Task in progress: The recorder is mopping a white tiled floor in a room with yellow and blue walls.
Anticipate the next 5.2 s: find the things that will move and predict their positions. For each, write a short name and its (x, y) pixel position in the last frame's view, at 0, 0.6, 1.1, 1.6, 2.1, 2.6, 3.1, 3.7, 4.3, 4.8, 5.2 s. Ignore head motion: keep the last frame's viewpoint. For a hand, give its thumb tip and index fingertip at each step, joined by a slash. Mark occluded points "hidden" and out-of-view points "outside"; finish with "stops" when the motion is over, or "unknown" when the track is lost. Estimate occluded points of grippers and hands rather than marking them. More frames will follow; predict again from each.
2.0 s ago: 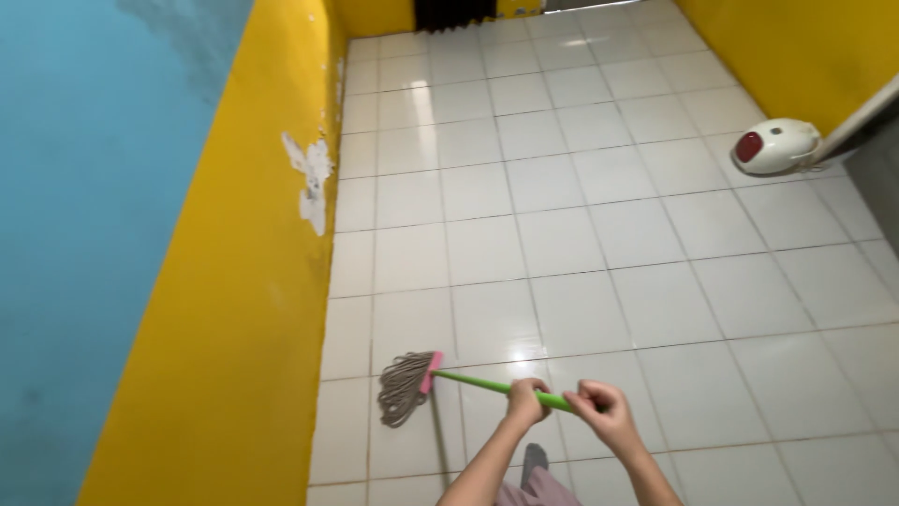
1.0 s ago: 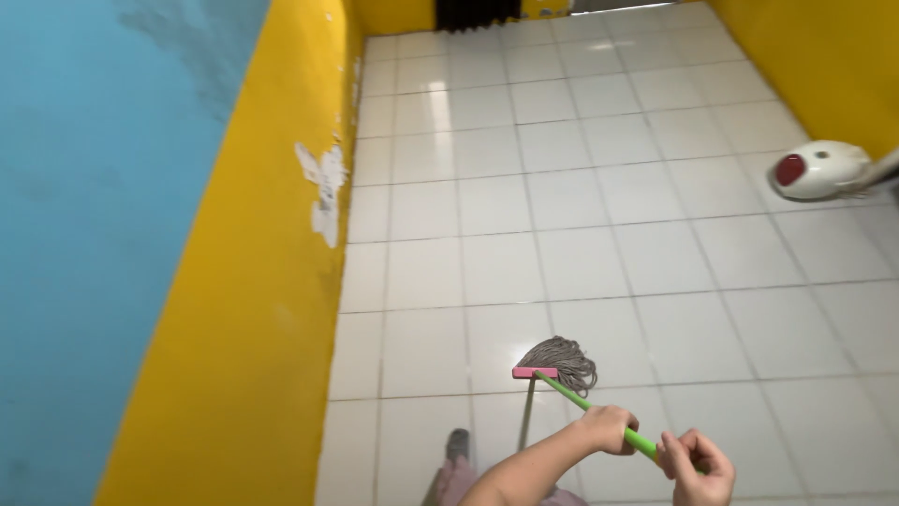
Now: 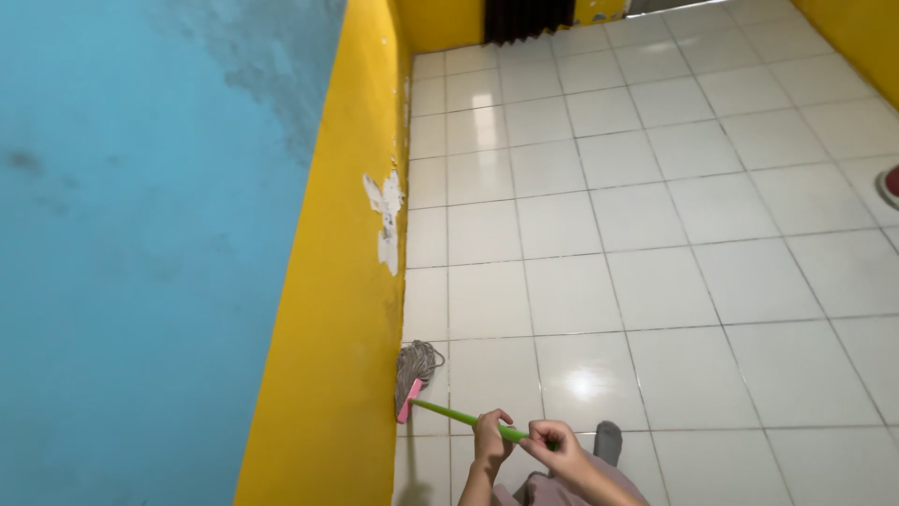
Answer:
string mop with green handle: (428, 406) (612, 337) (717, 299) (560, 268) (431, 265) (507, 219) (667, 188) (552, 172) (437, 195) (544, 164) (662, 178)
left hand: (516, 431)/(510, 425) (703, 378)/(701, 376) (767, 378)/(765, 373) (635, 312)/(631, 312) (504, 294)/(499, 294) (590, 248)/(583, 249) (706, 239)/(708, 237) (612, 208)/(608, 210) (497, 226)/(494, 219) (607, 200)/(609, 199) (705, 238)/(716, 230)
right hand: (524, 442)/(548, 450) (753, 363)/(775, 381) (789, 356)/(806, 377) (665, 278)/(683, 291) (511, 280)/(529, 281) (601, 225)/(622, 228) (706, 197)/(720, 208) (635, 169)/(645, 176) (507, 196)/(521, 192) (618, 173)/(635, 175) (715, 206)/(725, 218)

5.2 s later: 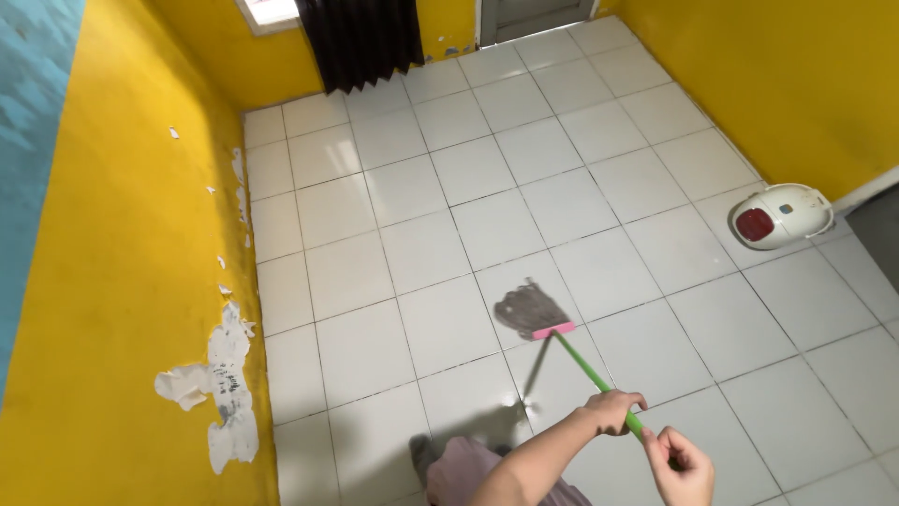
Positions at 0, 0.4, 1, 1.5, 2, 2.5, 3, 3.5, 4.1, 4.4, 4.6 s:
string mop with green handle: (563, 342) (515, 369) outside (308, 494) (560, 450) (593, 491) outside outside outside outside outside
left hand: (628, 426)/(640, 408) (592, 437)/(595, 430) (350, 499)/(344, 497) (436, 488)/(426, 479) outside outside outside outside outside outside outside
right hand: (643, 434)/(660, 461) (605, 444)/(622, 469) outside outside outside outside outside outside outside outside outside

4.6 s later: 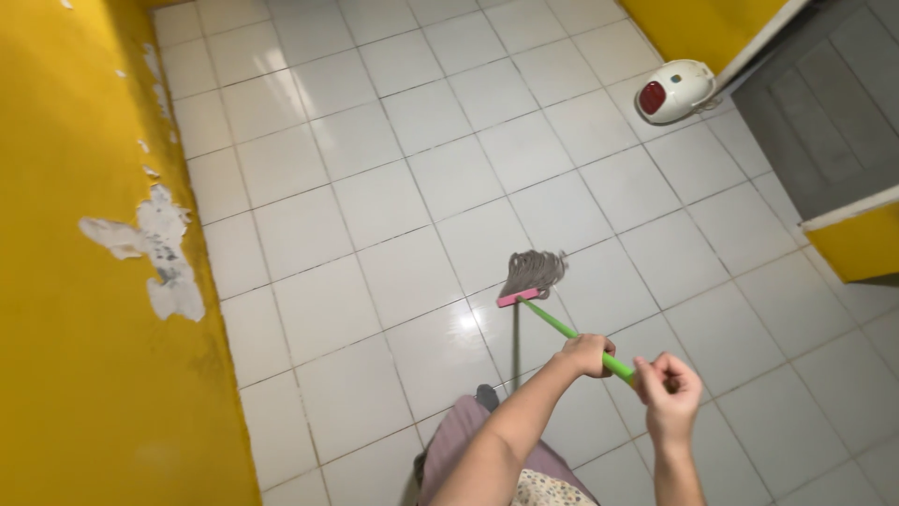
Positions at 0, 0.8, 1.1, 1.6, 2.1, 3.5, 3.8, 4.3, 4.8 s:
string mop with green handle: (535, 309) (276, 484) (311, 501) (540, 451) (592, 460) outside outside outside outside
left hand: (607, 370)/(606, 364) (390, 476)/(384, 474) (432, 484)/(426, 485) (641, 501)/(633, 493) outside outside outside outside outside
right hand: (638, 359)/(654, 385) outside outside outside outside outside outside outside outside

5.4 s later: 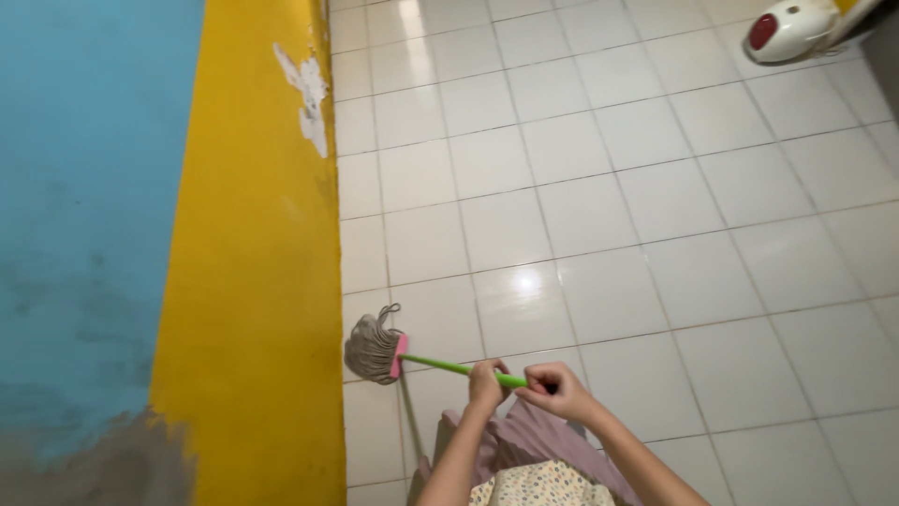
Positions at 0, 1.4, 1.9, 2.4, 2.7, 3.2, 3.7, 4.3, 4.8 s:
string mop with green handle: (416, 358) (516, 430) outside outside outside outside outside outside outside
left hand: (512, 381)/(504, 377) (617, 459)/(612, 447) (491, 493)/(483, 488) outside outside outside outside outside outside
right hand: (519, 394)/(549, 394) (653, 464)/(684, 486) outside outside outside outside outside outside outside

